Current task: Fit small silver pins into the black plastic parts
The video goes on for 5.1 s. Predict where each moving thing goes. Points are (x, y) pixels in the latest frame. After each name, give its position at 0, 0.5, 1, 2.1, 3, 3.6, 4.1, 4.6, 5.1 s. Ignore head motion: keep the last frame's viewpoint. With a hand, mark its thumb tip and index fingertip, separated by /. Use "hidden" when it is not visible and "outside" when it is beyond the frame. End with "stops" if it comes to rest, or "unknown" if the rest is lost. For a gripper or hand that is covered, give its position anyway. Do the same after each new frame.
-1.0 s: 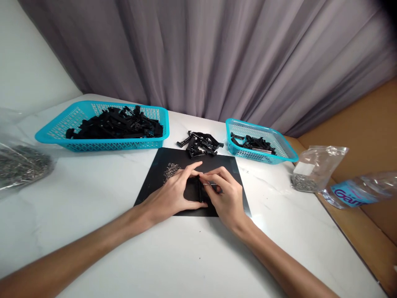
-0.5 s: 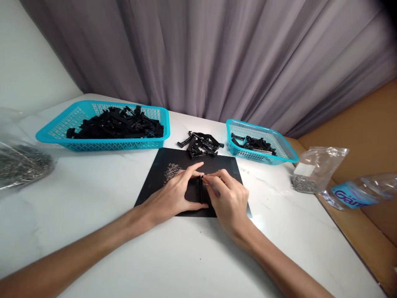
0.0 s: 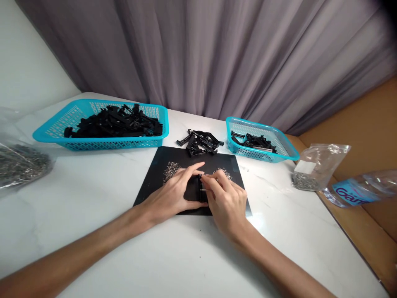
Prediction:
black plastic part: (200, 189) (201, 188) (200, 189) (201, 189) (200, 175) hidden hidden hidden hidden
black plastic part: hidden hidden hidden hidden hidden hidden hidden (181, 153) (189, 161)
thin metal hand tool: (204, 190) hidden hidden (209, 176) (208, 178) hidden hidden hidden (193, 200)
left hand: (205, 202)/(205, 164) (208, 204)/(203, 165) (208, 206)/(205, 169) (208, 206)/(205, 175) (203, 197)/(203, 164) (172, 155)/(173, 155) (177, 154)/(177, 147) (179, 150)/(182, 153) (182, 158)/(190, 157)
right hand: (212, 181)/(203, 181) (210, 175)/(204, 174) (201, 176)/(204, 178) (214, 170)/(211, 175) (204, 179)/(204, 176) (222, 142)/(219, 140) (206, 142)/(204, 143) (185, 189)/(180, 178) (191, 189)/(188, 191)

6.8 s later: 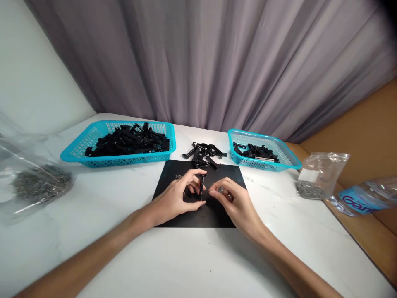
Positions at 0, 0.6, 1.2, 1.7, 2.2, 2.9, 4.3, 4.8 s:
black plastic part: (202, 188) (203, 190) (205, 195) (204, 194) (201, 188) (200, 191) (200, 186) (205, 198)
thin metal hand tool: hidden hidden hidden hidden (214, 201) (207, 205) hidden hidden
left hand: (204, 202)/(208, 174) (201, 205)/(208, 177) (199, 207)/(210, 184) (201, 208)/(209, 182) (206, 203)/(204, 177) (198, 200)/(203, 179) (206, 199)/(203, 174) (209, 212)/(208, 186)
right hand: (213, 190)/(211, 195) (207, 201)/(203, 206) (204, 209)/(207, 207) (204, 206)/(207, 207) (219, 190)/(216, 203) (211, 199)/(203, 206) (226, 193)/(223, 194) (226, 189)/(221, 185)

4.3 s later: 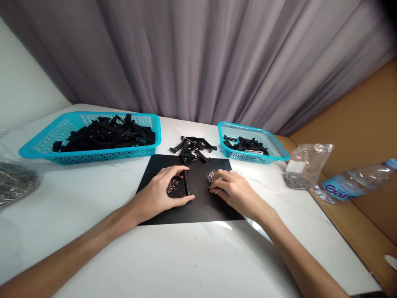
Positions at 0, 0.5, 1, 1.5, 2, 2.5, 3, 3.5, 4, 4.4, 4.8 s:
black plastic part: (186, 183) (191, 195) stops
thin metal hand tool: hidden hidden hidden (208, 192) (206, 197) (204, 202) (202, 206) (204, 197) (207, 188) (209, 181) (201, 182)
left hand: (192, 196)/(189, 171) (195, 209)/(195, 182) (196, 213)/(194, 185) stops
right hand: (214, 189)/(211, 190) (213, 184)/(208, 181) (207, 195)/(203, 195) (205, 188)/(201, 187) (197, 184)/(195, 186) (199, 186)/(194, 189) (200, 192)/(191, 189) (201, 182)/(199, 183) (194, 182)/(198, 186) (219, 166)/(208, 174) (205, 174)/(202, 180)

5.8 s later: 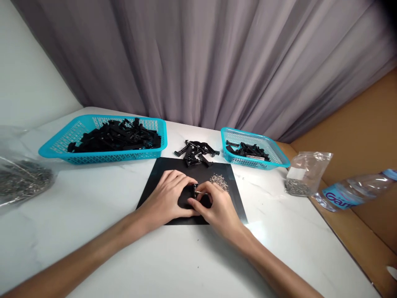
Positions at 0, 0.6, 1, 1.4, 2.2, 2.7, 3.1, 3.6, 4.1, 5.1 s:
black plastic part: hidden hidden hidden (183, 148) (194, 182) (196, 187) (198, 193) (202, 198) stops
thin metal hand tool: (201, 193) (210, 196) (216, 197) (221, 199) hidden hidden hidden hidden hidden (205, 207)
left hand: (198, 209)/(197, 187) (181, 148)/(183, 149) (180, 151)/(183, 149) (185, 150)/(185, 153) (193, 174)/(196, 177) (201, 200)/(197, 178) (202, 210)/(202, 178) (204, 215)/(205, 183) stops
right hand: (192, 198)/(196, 196) (257, 151)/(254, 151) (224, 172)/(219, 174) (217, 201)/(209, 197) (220, 187)/(219, 192) (216, 188)/(214, 185) (215, 187)/(212, 188) (213, 188)/(211, 190) (210, 187)/(203, 188) (211, 192)/(200, 189)

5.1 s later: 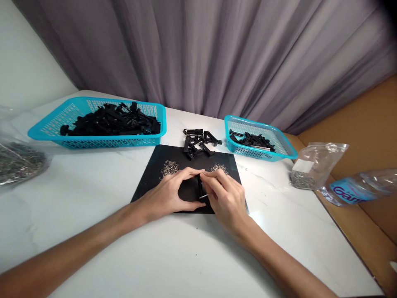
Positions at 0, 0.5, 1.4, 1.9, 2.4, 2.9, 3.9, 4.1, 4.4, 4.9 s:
black plastic part: (200, 188) (201, 187) (200, 192) (201, 192) (201, 192) (199, 191) (161, 140) (162, 140) (167, 145) (183, 166)
thin metal hand tool: (204, 196) hidden hidden (210, 179) (207, 178) (205, 178) hidden hidden hidden (208, 193)
left hand: (204, 205)/(205, 174) (203, 205)/(203, 174) (202, 208)/(206, 179) (203, 208)/(203, 179) (203, 208)/(203, 180) (201, 208)/(203, 178) (171, 147)/(163, 133) (173, 150)/(163, 134) (177, 155)/(168, 138) (185, 181)/(185, 153)
right hand: (210, 181)/(199, 178) (209, 173)/(204, 171) (204, 174)/(209, 180) (215, 169)/(213, 175) (215, 170)/(211, 175) (216, 169)/(211, 177) (163, 187)/(158, 186) (167, 184)/(161, 184) (165, 204)/(161, 192) (197, 183)/(192, 183)

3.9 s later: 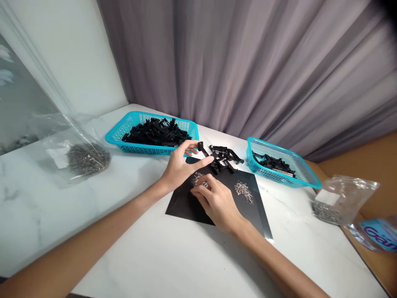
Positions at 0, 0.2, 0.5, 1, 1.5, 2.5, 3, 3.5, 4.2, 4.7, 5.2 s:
black plastic part: (203, 151) (204, 151) (207, 155) (217, 176) (222, 184) (224, 188) (225, 190) (225, 194) (226, 198) (224, 189) (222, 190)
thin metal hand tool: hidden hidden hidden (238, 204) hidden hidden hidden hidden hidden (246, 195) (232, 200)
left hand: (212, 158)/(204, 145) (212, 160)/(204, 146) (215, 165)/(208, 150) (218, 190)/(219, 165) (220, 197)/(226, 173) (220, 198)/(231, 176) (221, 199)/(233, 180) (221, 203)/(233, 183) (222, 205)/(235, 187) (224, 202)/(230, 177) (220, 198)/(226, 177)
right hand: (198, 191)/(192, 190) (202, 189)/(196, 189) (199, 207)/(195, 196) (228, 193)/(222, 192) (234, 192)/(230, 192) (227, 200)/(225, 201) (229, 203)/(225, 205) (231, 207)/(227, 212) (224, 212)/(227, 209) (253, 186)/(241, 195) (240, 197)/(233, 203)

